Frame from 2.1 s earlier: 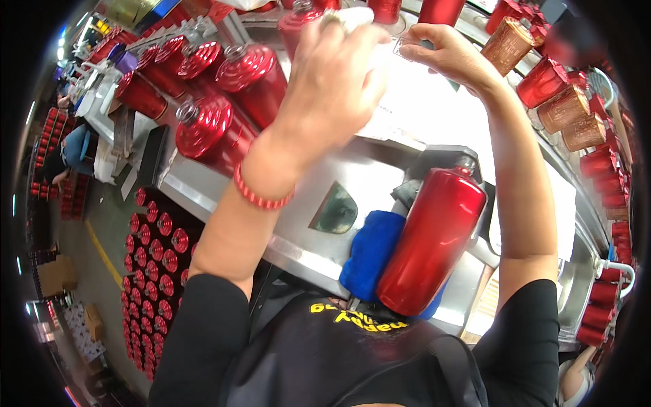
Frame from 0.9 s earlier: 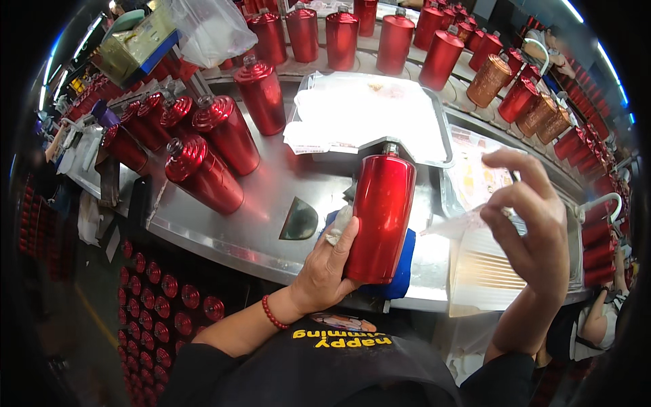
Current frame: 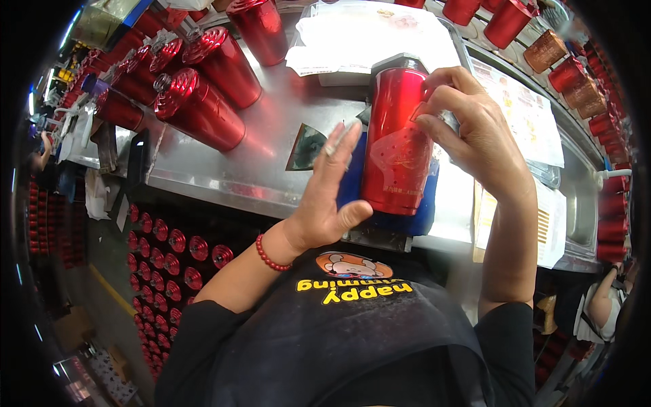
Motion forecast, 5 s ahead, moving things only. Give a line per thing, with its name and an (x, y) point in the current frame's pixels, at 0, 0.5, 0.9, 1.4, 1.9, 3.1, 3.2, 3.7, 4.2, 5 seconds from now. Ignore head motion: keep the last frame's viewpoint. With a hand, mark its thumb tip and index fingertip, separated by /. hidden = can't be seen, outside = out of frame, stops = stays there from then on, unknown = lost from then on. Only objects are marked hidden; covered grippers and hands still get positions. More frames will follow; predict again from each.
clear decal with gold lettering: (402, 155) (409, 140) (408, 145) stops
dark green scraper card: hidden hidden hidden hidden hidden hidden hidden (464, 186) (409, 236) (405, 236)
left hand: (372, 206)/(353, 129) (402, 175)/(409, 123) (403, 176)/(407, 116) (400, 171)/(408, 114) (396, 176)/(404, 118) (380, 153)/(372, 91) (383, 154)/(372, 96) (387, 166)/(392, 106) (396, 180)/(409, 125) (397, 179)/(408, 124)
right hand: (422, 117)/(430, 114) (419, 164)/(419, 126) (416, 164)/(423, 117) (413, 172)/(418, 124) (411, 177)/(417, 127) (423, 168)/(438, 119) (425, 165)/(439, 122) (466, 162)/(469, 129) (419, 213)/(417, 207) (418, 213)/(417, 207)

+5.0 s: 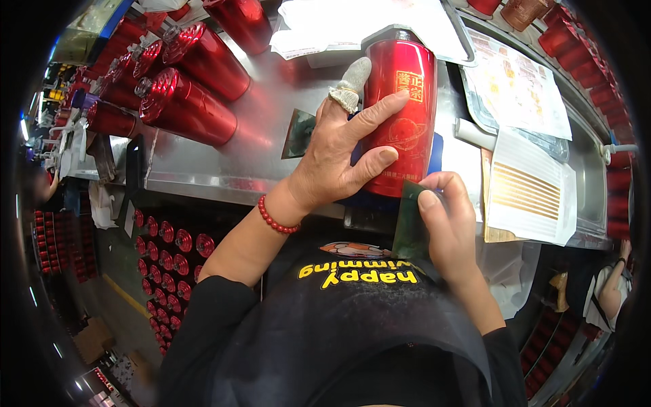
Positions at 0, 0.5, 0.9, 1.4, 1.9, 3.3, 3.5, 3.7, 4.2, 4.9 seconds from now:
dark green scraper card: (411, 220) (424, 216) (433, 198) (441, 178) (449, 159) (431, 135) (434, 135) (410, 179) (440, 129) (457, 143)
dark green scraper card: (298, 135) (298, 135) (298, 135) (298, 135) (298, 135) (298, 135) (298, 135) (298, 135) (289, 107) (335, 119)
left hand: (398, 160)/(405, 99) (394, 154)/(401, 95) (396, 153)/(402, 96) (398, 152)/(401, 93) (396, 151)/(402, 93) (386, 190)/(354, 122) (382, 194)/(356, 124) (337, 163)/(322, 119) (287, 115)/(287, 98) (340, 112)/(340, 98)
right hand: (424, 194)/(422, 188) (440, 194)/(439, 177) (414, 157)/(415, 106) (429, 149)/(439, 94) (445, 129)/(453, 130) (430, 149)/(435, 138) (424, 148)/(429, 133) (409, 163)/(408, 151) (436, 119)/(441, 118) (466, 124)/(462, 112)

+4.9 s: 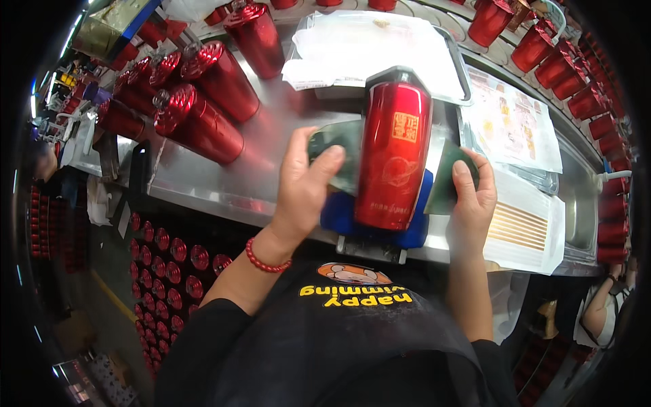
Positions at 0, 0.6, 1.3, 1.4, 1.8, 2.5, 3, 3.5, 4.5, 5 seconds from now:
dark green scraper card: (448, 179) (441, 199) (433, 158) (441, 172) (398, 191) hidden hidden hidden hidden hidden
dark green scraper card: (338, 155) (331, 175) (352, 139) (338, 150) (337, 160) (308, 162) stops
left hand: (342, 146)/(343, 132) (338, 166)/(334, 152) (350, 136)/(352, 122) (339, 147)/(342, 131) (336, 155)/(334, 143) (392, 219)/(418, 194) (390, 218)/(394, 163) (379, 215)/(364, 158) (475, 189)/(472, 176) (484, 193)/(473, 181)
right hand: (457, 162)/(454, 150) (445, 182)/(445, 172) (438, 141)/(434, 133) (449, 156)/(447, 147) (408, 194)/(405, 177) (516, 234)/(512, 211) (509, 199)/(504, 186) (501, 203)/(499, 196) (510, 181)/(510, 171) (515, 175)/(515, 171)

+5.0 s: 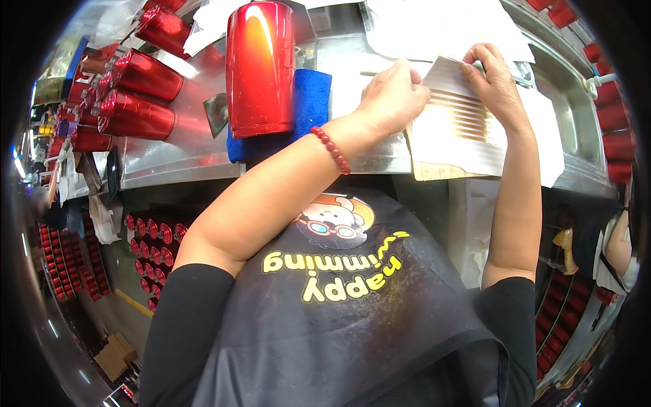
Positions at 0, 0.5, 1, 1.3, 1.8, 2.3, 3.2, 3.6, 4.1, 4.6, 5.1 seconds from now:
red metallic bottle: (260, 69) (260, 69) (260, 69) (260, 69) (258, 67) (241, 68) (266, 65) (270, 65) (267, 65) (264, 66) (270, 65)
thin gold strip: hidden (415, 85) (284, 140) (279, 133) (285, 131) (277, 133) (308, 132) (317, 131) (311, 132) (306, 133) (314, 132)
left hand: (425, 91)/(411, 82) (407, 83)/(401, 85) (258, 140)/(252, 137) (256, 134)/(246, 134) (267, 128)/(242, 106) (250, 146)/(238, 137) (276, 162)/(280, 158) (290, 153)/(291, 142) (271, 161)/(278, 158) (272, 158)/(274, 157) (278, 156)/(284, 152)
right hand: (464, 65)/(464, 61) (420, 97)/(418, 90) (305, 145)/(313, 141) (300, 135)/(308, 130) (305, 132)/(316, 129) (302, 133)/(318, 129) (329, 138)/(347, 138) (330, 131)/(348, 132) (332, 132)/(351, 133) stops

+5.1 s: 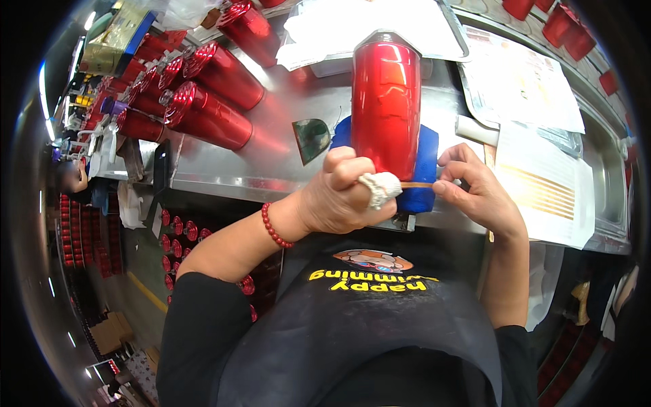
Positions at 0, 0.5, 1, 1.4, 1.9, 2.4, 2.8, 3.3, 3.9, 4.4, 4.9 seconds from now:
thin gold strip: (415, 185) (416, 185) (408, 184) (406, 184) (409, 185) (400, 189) (402, 184) (398, 185) (419, 186) (415, 186) (404, 185)
left hand: (375, 200)/(388, 201) (377, 199)/(388, 201) (367, 203)/(376, 207) (368, 205)/(376, 206) (371, 201)/(379, 202) (379, 182)/(377, 127) (389, 182)/(361, 114) (371, 191)/(363, 152) (373, 201)/(383, 206) (372, 197)/(384, 203) (370, 202)/(376, 207)
right hand: (434, 188)/(448, 188) (433, 190)/(445, 190) (429, 187)/(442, 187) (429, 188)/(443, 187) (433, 191)/(447, 190) (456, 219)/(468, 214) (449, 192)/(461, 197) (441, 193)/(449, 193) (439, 190)/(450, 192) (428, 188)/(441, 187) (425, 188)/(436, 186)

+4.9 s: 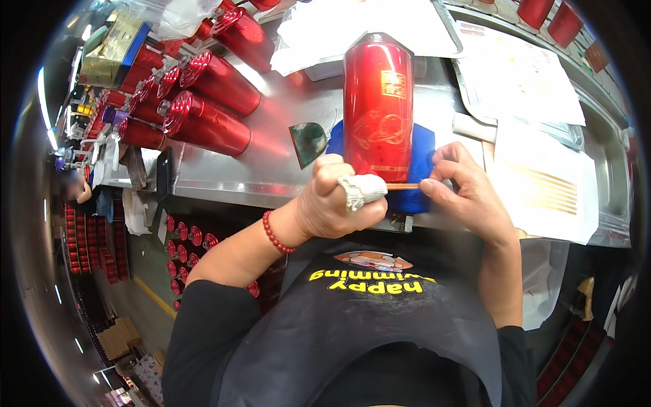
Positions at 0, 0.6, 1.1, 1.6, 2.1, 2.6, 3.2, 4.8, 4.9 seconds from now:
left hand: (369, 203)/(375, 209) (383, 205)/(401, 206) (379, 187)/(360, 127) (387, 181)/(368, 123) (389, 183)/(368, 122) (390, 183)/(371, 120) (390, 184)/(371, 120) (377, 202)/(404, 201) (374, 196)/(402, 188)
right hand: (424, 188)/(436, 186) (425, 188)/(435, 187) (428, 201)/(415, 176) (421, 214)/(398, 188) (420, 215)/(400, 187) (419, 213)/(400, 187) (417, 213)/(397, 188) (457, 182)/(464, 171) (439, 189)/(441, 176)

